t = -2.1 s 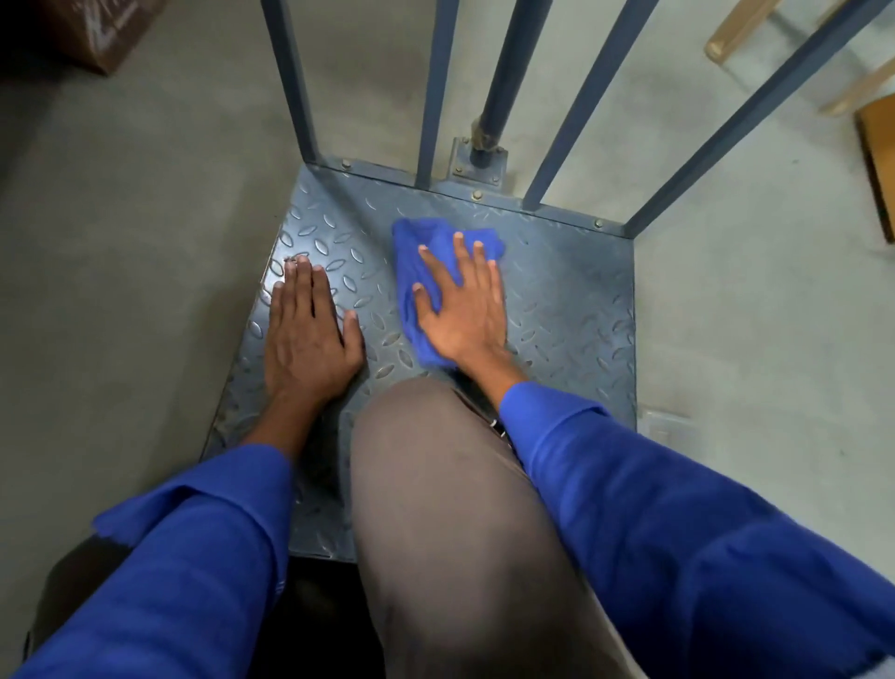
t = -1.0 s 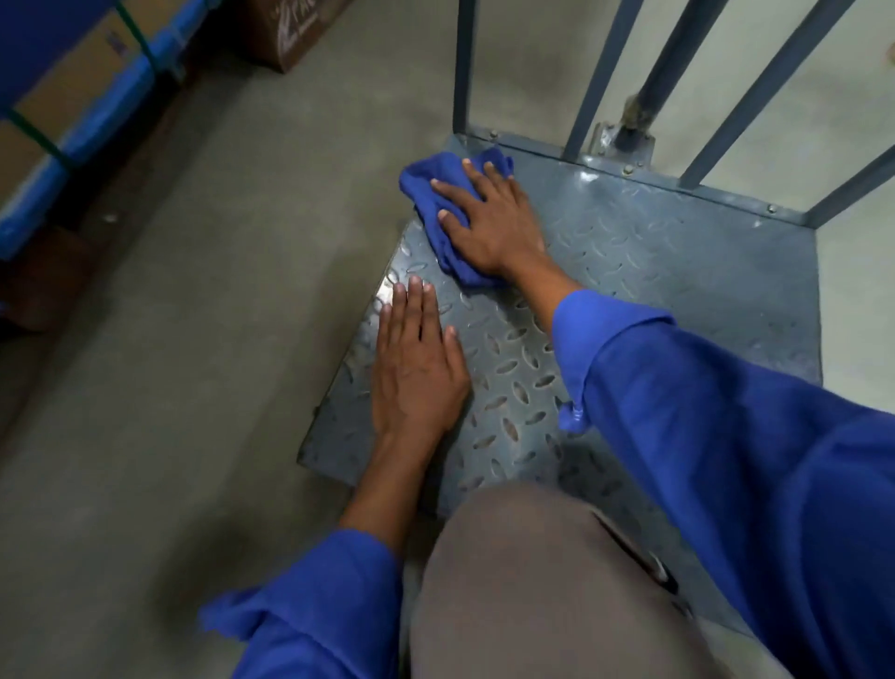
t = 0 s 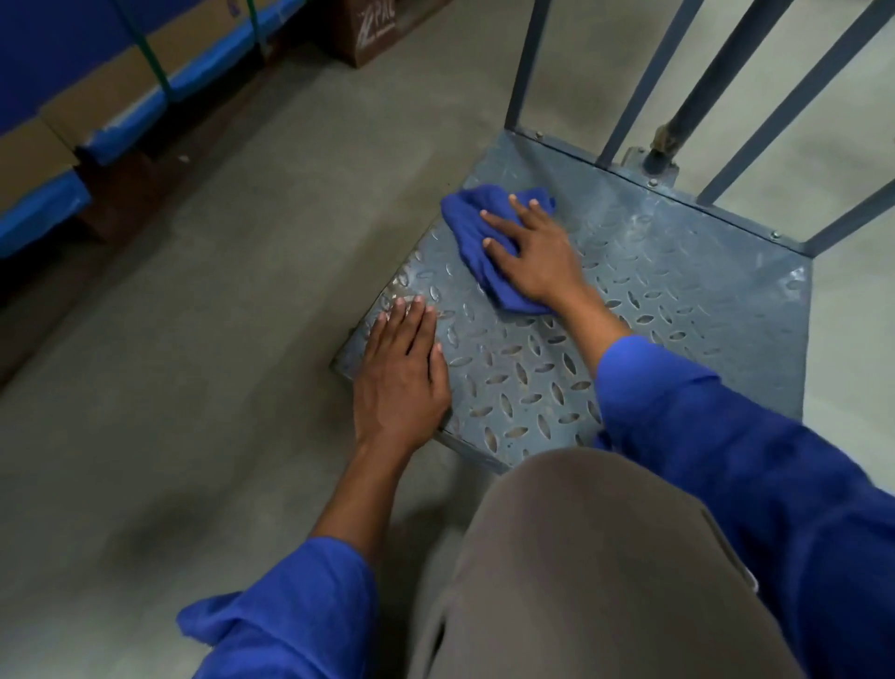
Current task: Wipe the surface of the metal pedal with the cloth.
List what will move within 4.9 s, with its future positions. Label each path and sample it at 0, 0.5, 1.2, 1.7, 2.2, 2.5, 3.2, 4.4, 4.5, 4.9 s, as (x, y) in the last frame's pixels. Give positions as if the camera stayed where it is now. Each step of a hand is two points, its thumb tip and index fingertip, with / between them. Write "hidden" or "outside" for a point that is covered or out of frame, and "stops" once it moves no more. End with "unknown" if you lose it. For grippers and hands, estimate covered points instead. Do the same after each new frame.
blue cloth: (501, 242) (511, 207) (467, 243) (513, 228) (504, 244) (487, 246) (426, 297) (401, 320) (379, 333) (381, 348)
left hand: (434, 339)/(422, 302) (437, 339)/(425, 296) (434, 339)/(425, 296) (409, 352)/(411, 316) (411, 354)/(411, 317) (407, 354)/(405, 318) (442, 424)/(423, 376) (433, 462)/(414, 403) stops
right hand: (482, 237)/(486, 211) (495, 202)/(501, 178) (473, 244)/(457, 214) (512, 231)/(499, 207) (493, 245)/(491, 211) (474, 251)/(469, 215) (418, 311)/(402, 272) (396, 335)/(376, 300) (370, 352)/(350, 315) (382, 368)/(353, 334)

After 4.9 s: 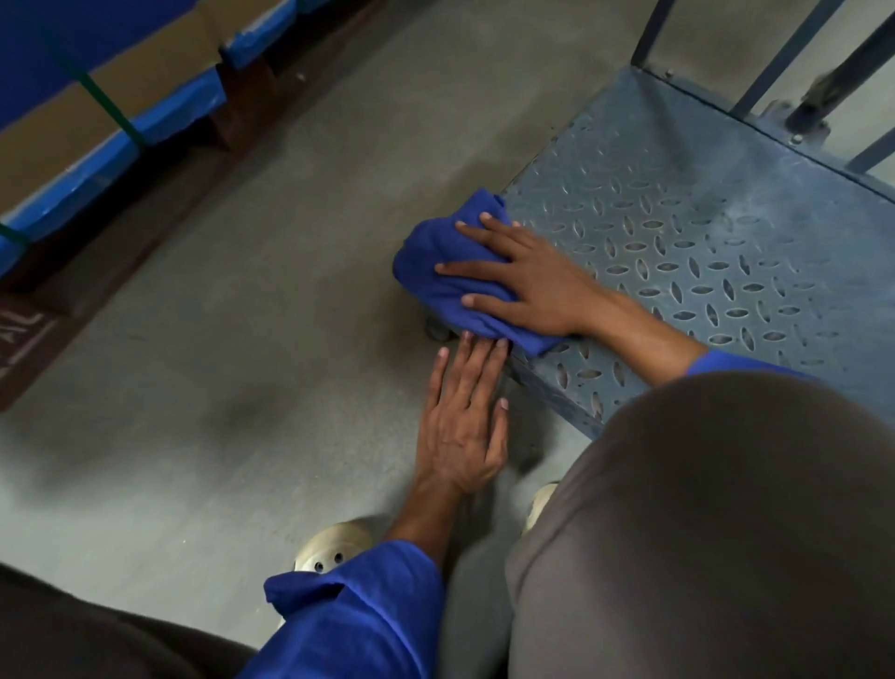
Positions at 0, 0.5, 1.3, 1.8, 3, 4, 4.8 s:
blue cloth: (468, 272) (468, 265) (608, 293) (547, 256) (599, 248) (619, 263) (647, 262)
left hand: (497, 391)/(489, 336) (501, 393)/(488, 336) (503, 395)/(488, 333) (507, 343)/(502, 294) (518, 241)/(544, 233) (555, 272)/(579, 242) (590, 231)/(594, 236)
right hand: (467, 291)/(444, 255) (458, 298)/(442, 247) (596, 320)/(615, 257) (530, 299)/(551, 231) (663, 289)/(642, 278) (644, 311)/(654, 280) (661, 298)/(649, 292)

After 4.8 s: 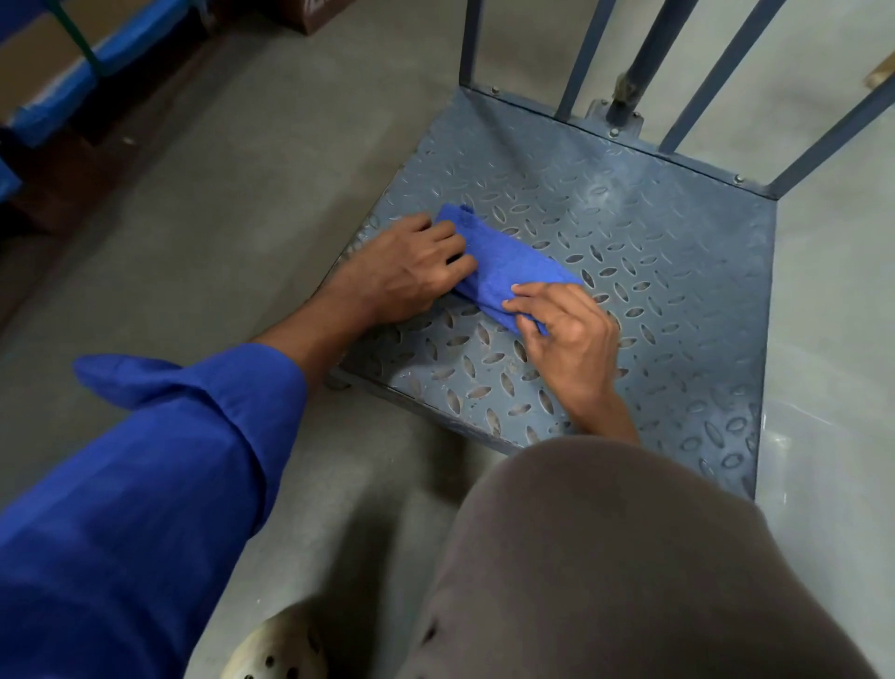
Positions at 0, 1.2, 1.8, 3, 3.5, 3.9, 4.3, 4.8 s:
blue cloth: (506, 270) (428, 259) (434, 245) (459, 195) (383, 283) (354, 311) (410, 279) (429, 296)
left hand: (447, 252)/(454, 254) (372, 313)/(357, 290) (378, 334)/(366, 294) (360, 349)/(350, 307) (314, 395)/(304, 333) (314, 417)/(314, 346) (261, 387)/(316, 332) (301, 328)/(327, 293)
right hand: (528, 301)/(516, 297) (411, 268)/(370, 221) (398, 254)/(385, 211) (414, 184)/(435, 149) (348, 291)/(338, 246) (318, 335)/(299, 287) (370, 276)/(373, 231) (384, 288)/(373, 247)

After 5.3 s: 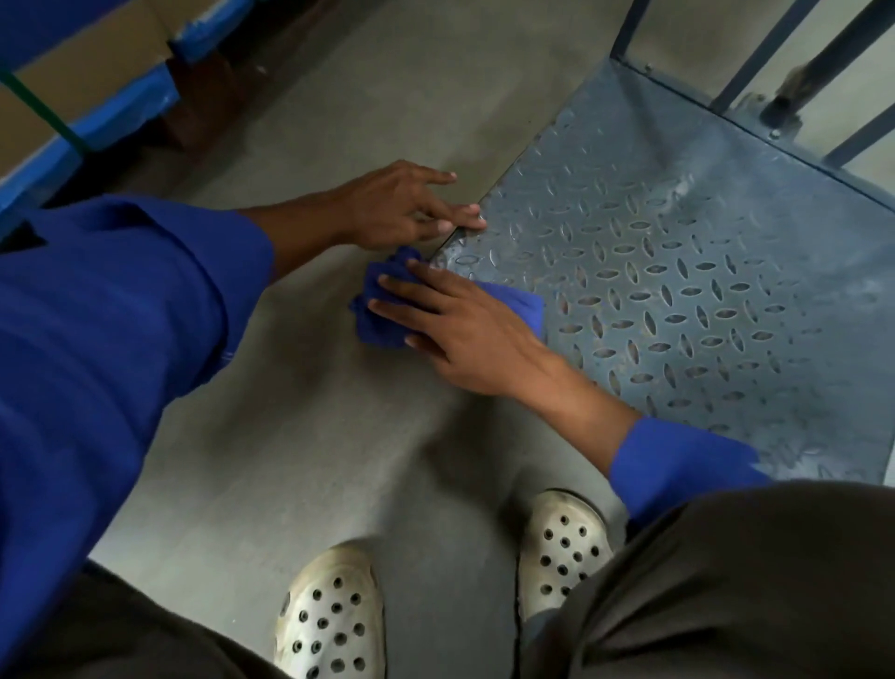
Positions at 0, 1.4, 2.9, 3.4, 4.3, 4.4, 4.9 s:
blue cloth: (441, 311) (783, 471) (659, 282) (654, 182) (866, 268) (892, 299) (758, 280)
left hand: (453, 229)/(484, 217) (617, 365)/(608, 300) (551, 231)/(545, 188) (566, 200)/(554, 153) (715, 204)/(693, 158) (738, 227)/(718, 180) (666, 259)/(636, 205)
right hand: (414, 330)/(384, 292) (733, 436)/(798, 401) (626, 274)/(647, 224) (619, 164)/(650, 124) (838, 236)/(892, 228) (862, 264)/outside (714, 249)/(775, 225)

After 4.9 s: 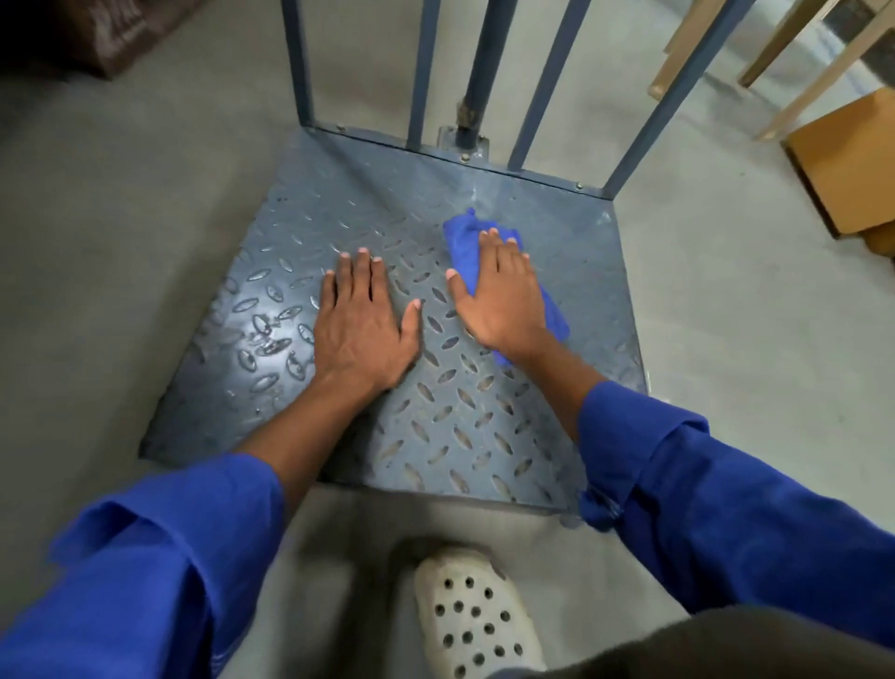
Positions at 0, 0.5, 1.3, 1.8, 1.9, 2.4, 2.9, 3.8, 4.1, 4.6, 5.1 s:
blue cloth: (498, 280) (438, 316) (299, 182) (426, 207) (497, 212) (539, 217) (525, 214) (275, 235) (347, 240) (387, 252) (499, 270)
left hand: (413, 295)/(369, 254) (351, 319)/(305, 279) (297, 238)/(263, 199) (331, 237)/(300, 200) (345, 242)/(314, 204) (370, 254)/(337, 220) (447, 275)/(421, 234) (318, 324)/(256, 289) (295, 333)/(238, 293) (336, 328)/(299, 282) (410, 325)/(384, 277)
right hand: (453, 268)/(489, 231) (398, 328)/(389, 282) (270, 179)/(253, 159) (405, 188)/(401, 163) (490, 183)/(500, 164) (535, 190)/(545, 166) (526, 196)/(532, 165) (256, 232)/(214, 198) (324, 241)/(304, 199) (361, 249)/(354, 212) (488, 249)/(492, 223)

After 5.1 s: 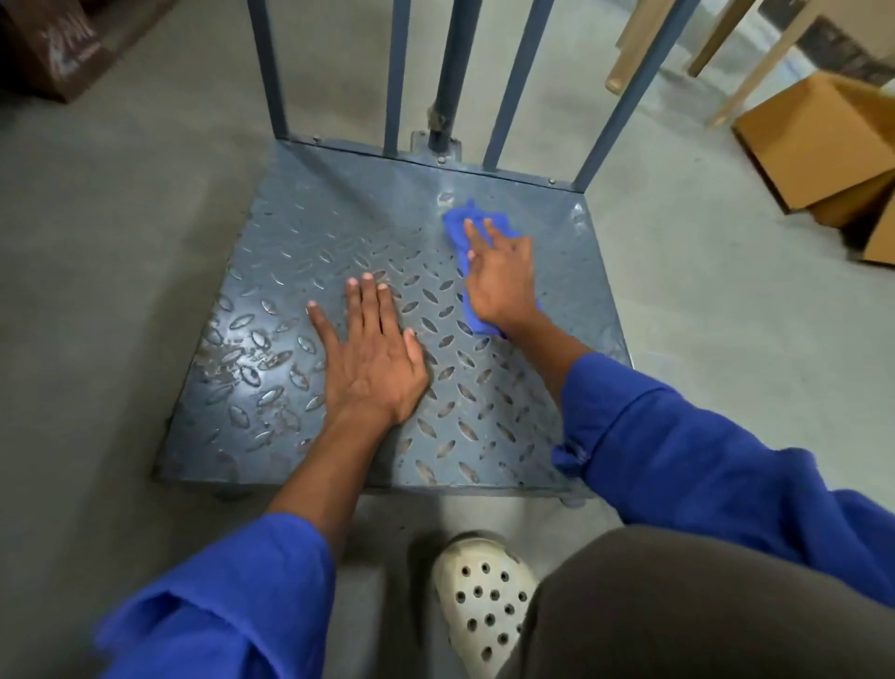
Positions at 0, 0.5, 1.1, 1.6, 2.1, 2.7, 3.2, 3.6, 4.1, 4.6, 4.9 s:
blue cloth: (487, 266) (601, 281) (245, 297) (362, 270) (431, 281) (532, 295) (621, 332) (271, 340) (400, 351) (518, 350) (498, 378)
left hand: (407, 325)/(378, 281) (422, 324)/(388, 281) (331, 392)/(254, 363) (323, 386)/(249, 346) (343, 384)/(288, 344) (427, 384)/(387, 336) (432, 383)/(392, 334) (294, 441)/(227, 416) (316, 444)/(257, 412) (396, 426)/(348, 377) (434, 428)/(403, 379)
right hand: (475, 247)/(475, 222) (605, 261)/(616, 255) (215, 292)/(168, 275) (343, 268)/(316, 228) (413, 270)/(402, 233) (528, 272)/(525, 251) (629, 309)/(630, 288) (255, 326)/(237, 297) (376, 336)/(352, 295) (515, 336)/(505, 308) (499, 380)/(481, 347)

